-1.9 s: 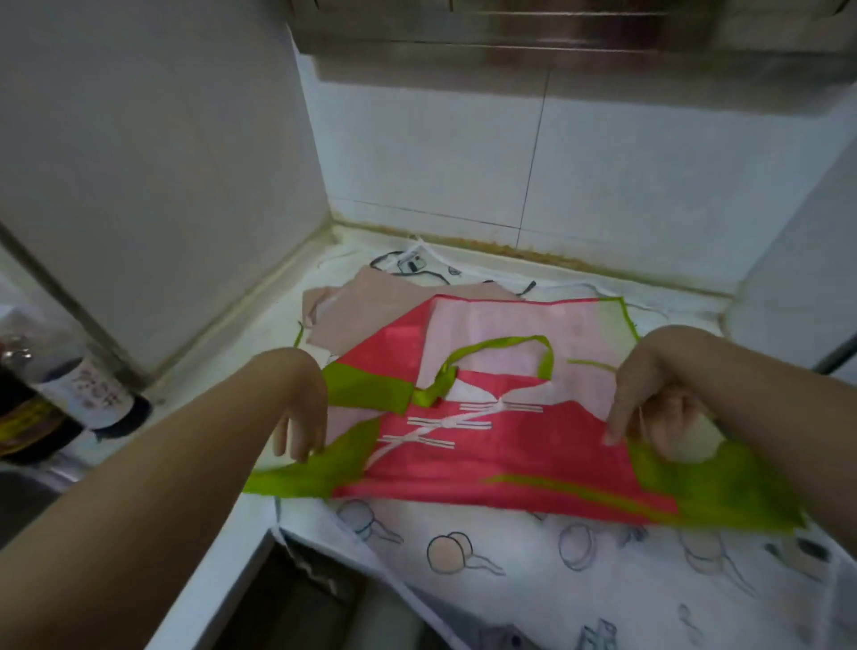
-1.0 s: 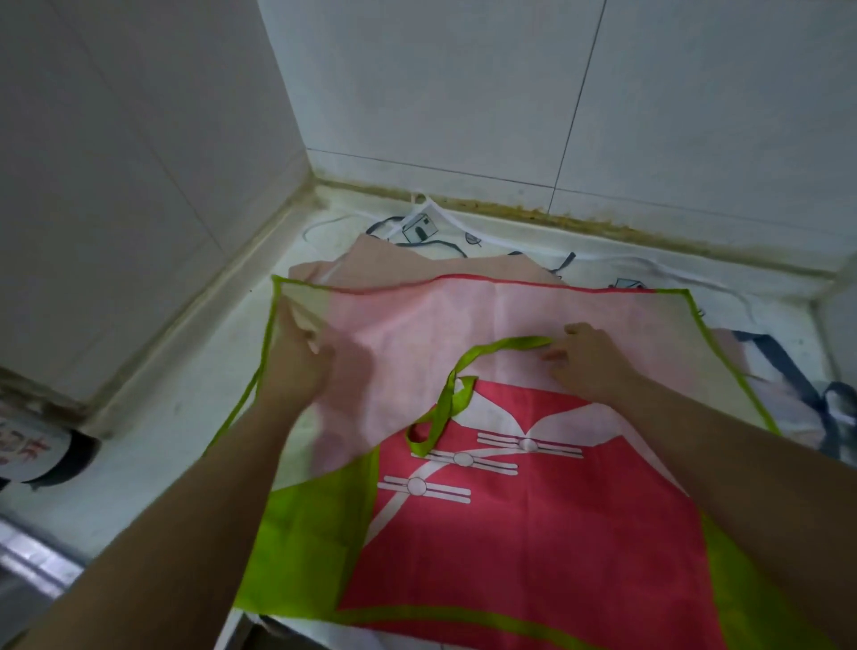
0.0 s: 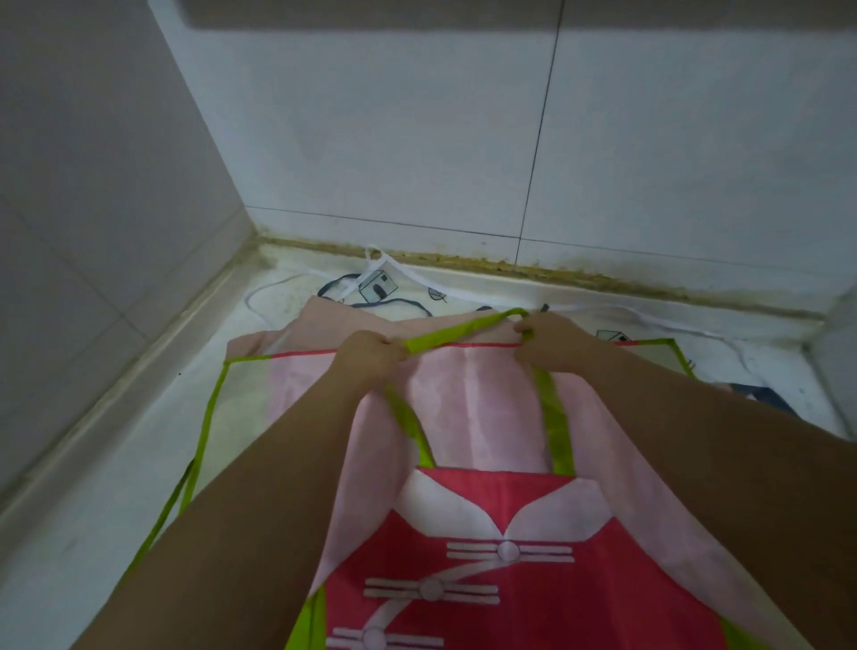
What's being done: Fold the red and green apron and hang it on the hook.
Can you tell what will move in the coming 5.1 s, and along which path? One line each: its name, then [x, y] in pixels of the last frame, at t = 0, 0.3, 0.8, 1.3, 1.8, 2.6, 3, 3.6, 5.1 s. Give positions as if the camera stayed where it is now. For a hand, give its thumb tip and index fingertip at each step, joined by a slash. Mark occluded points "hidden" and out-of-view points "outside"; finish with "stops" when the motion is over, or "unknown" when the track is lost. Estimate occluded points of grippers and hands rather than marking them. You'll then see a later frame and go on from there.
red and green apron: [498, 536] [491, 502] [490, 536] [493, 574] [482, 608] [505, 638] [510, 640] [495, 618] [498, 600]
left hand: [405, 349]/[397, 368] [428, 320]/[426, 314] [497, 614]/[488, 540] [417, 621]/[386, 564] outside/[692, 649] outside/[639, 641] outside/[628, 637] outside/[618, 639] outside/[595, 633]
right hand: [519, 350]/[514, 322] [501, 338]/[490, 328] [525, 575]/[521, 518] [666, 614]/[688, 559] outside outside outside outside outside

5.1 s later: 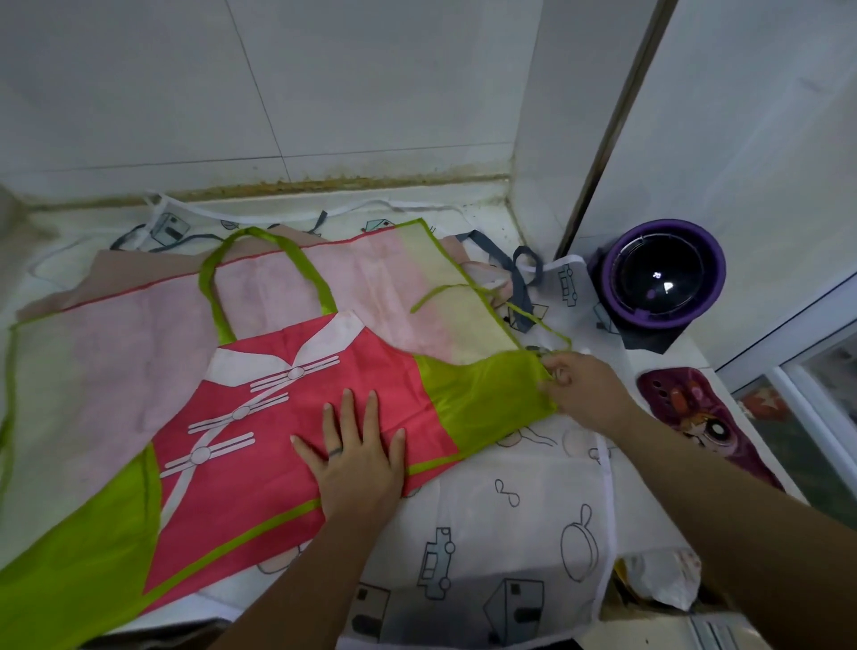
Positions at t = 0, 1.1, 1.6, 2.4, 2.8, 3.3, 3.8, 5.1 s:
red and green apron: [288, 398] [278, 401] [320, 473] [301, 416] [291, 416] [297, 417] [293, 413] [314, 441]
left hand: [400, 431]/[376, 407] [187, 591]/[205, 524] [80, 564]/[56, 578] [129, 412]/[128, 378] [322, 424]/[308, 404] [325, 423]/[308, 404] [325, 422]/[308, 398] [161, 492]/[153, 508]
right hand: [543, 384]/[543, 382] [431, 436]/[405, 419] [474, 408]/[474, 412] [366, 312]/[370, 299] [474, 294]/[477, 262] [520, 265]/[520, 260] [451, 259]/[439, 259] [407, 391]/[410, 386]

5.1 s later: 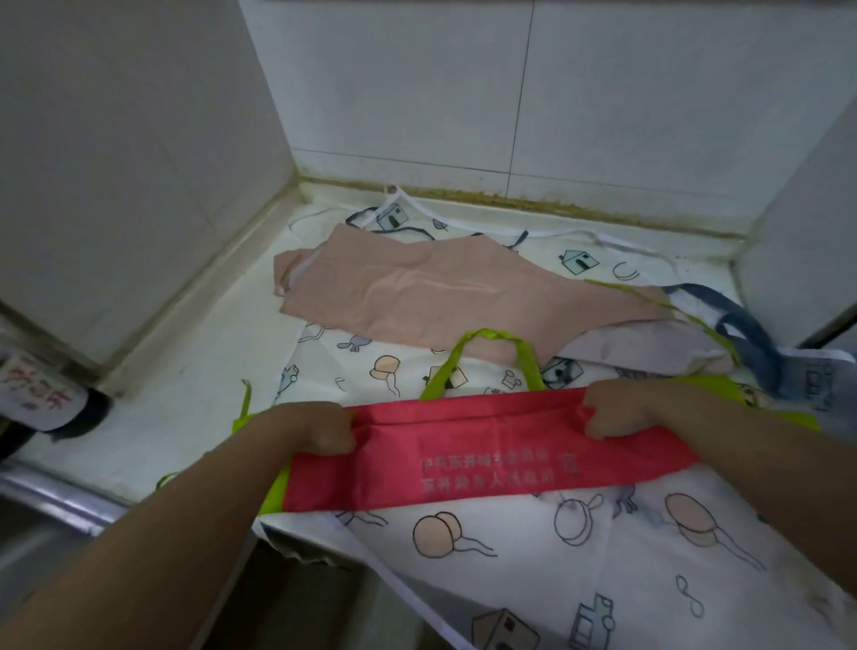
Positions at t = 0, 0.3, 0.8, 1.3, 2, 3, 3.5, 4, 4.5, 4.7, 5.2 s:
red and green apron: [489, 446] [489, 438] [492, 440] [486, 442] [489, 441] [484, 431] [473, 417] [486, 413] stops
left hand: [356, 438]/[342, 448] [356, 405]/[343, 411] [486, 457]/[476, 421] [479, 447]/[460, 410] [483, 447]/[464, 401] [347, 489]/[367, 458] [285, 417]/[260, 442] [470, 433]/[474, 399] [497, 437]/[476, 411] [497, 435]/[477, 409] [487, 439]/[484, 405]
right hand: [589, 433]/[599, 430] [574, 404]/[589, 415] [568, 403]/[578, 392] [635, 374]/[678, 392] [616, 429]/[616, 401] [557, 462]/[529, 445] [524, 398]/[542, 409] [515, 399]/[535, 406] [600, 392]/[627, 391] [606, 378]/[641, 391] [540, 420]/[519, 389]

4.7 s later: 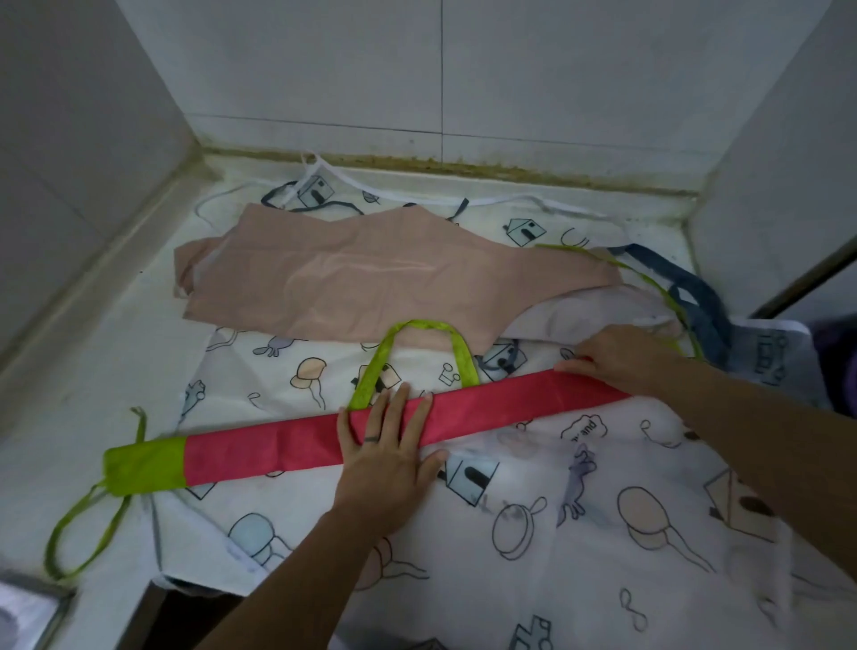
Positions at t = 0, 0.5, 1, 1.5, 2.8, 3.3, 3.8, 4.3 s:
red and green apron: [428, 418] [426, 416] [419, 358] [423, 202] outside [433, 207] [348, 109] [348, 133]
left hand: [437, 441]/[417, 409] [427, 445]/[424, 404] [393, 353]/[404, 321] outside unknown
right hand: [553, 364]/[591, 373] [480, 422]/[458, 387] [471, 377]/[430, 339] [455, 70]/outside [464, 181]/[445, 72] [457, 304]/[409, 246] [528, 238]/[458, 71] [387, 199]/[431, 102]

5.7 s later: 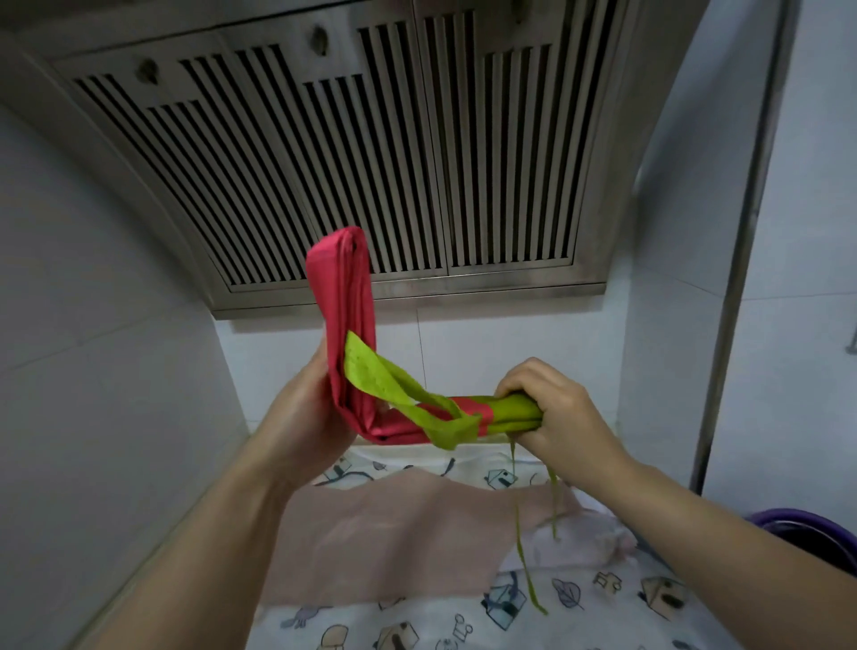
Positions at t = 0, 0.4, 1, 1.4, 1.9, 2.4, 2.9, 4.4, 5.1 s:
red and green apron: [388, 402] [417, 389] [443, 426] [447, 442] [443, 418] [494, 459] [442, 412] [482, 414] [461, 413]
left hand: [356, 327]/[384, 368] [409, 366]/[425, 409] [435, 405]/[465, 446] [461, 395]/[474, 369] [414, 357]/[452, 367] [497, 500]/[501, 345] [458, 423]/[454, 415] [505, 455]/[485, 423] [467, 424]/[464, 387]
right hand: [504, 425]/[493, 401] [488, 374]/[479, 351] [450, 355]/[442, 340] [459, 391]/[448, 339] [455, 415]/[453, 406] [475, 460]/[513, 451] [503, 434]/[488, 464] [486, 414]/[480, 430] [484, 419]/[511, 431]

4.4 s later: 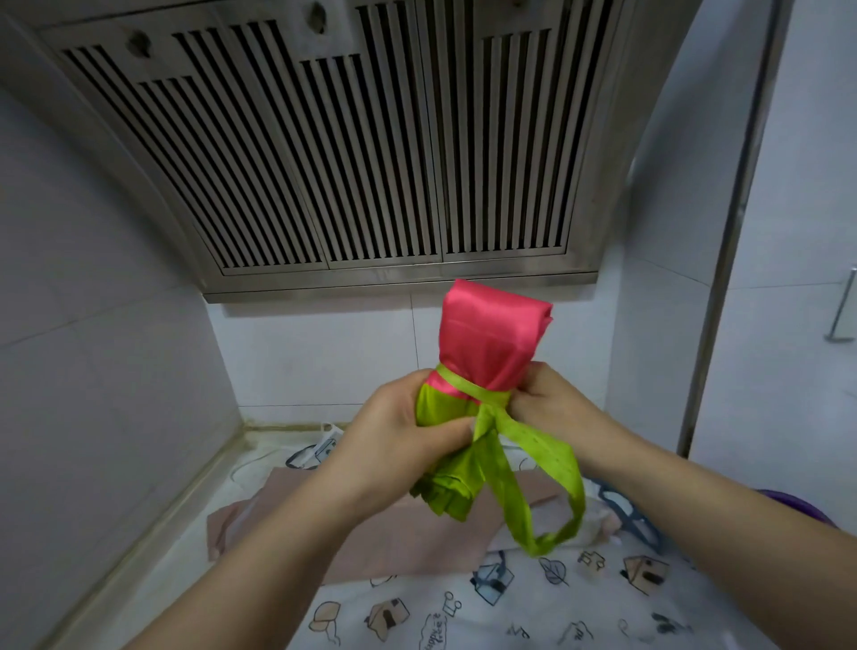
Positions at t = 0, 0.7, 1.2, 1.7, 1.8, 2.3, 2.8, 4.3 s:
red and green apron: [475, 391] [454, 390] [468, 428] [473, 411] [469, 407] [458, 389] [461, 379] [447, 401]
left hand: [497, 429]/[478, 399] [460, 401]/[458, 366] [478, 435]/[483, 422] [481, 415]/[478, 393] [479, 412]/[476, 389] [471, 384]/[464, 369] [473, 376]/[463, 355] [455, 406]/[460, 391]
right hand: [479, 392]/[473, 408] [477, 395]/[503, 407] [490, 422]/[501, 424] [468, 386]/[502, 353] [465, 381]/[501, 357] [449, 355]/[462, 351] [456, 342]/[495, 325] [462, 396]/[446, 381]

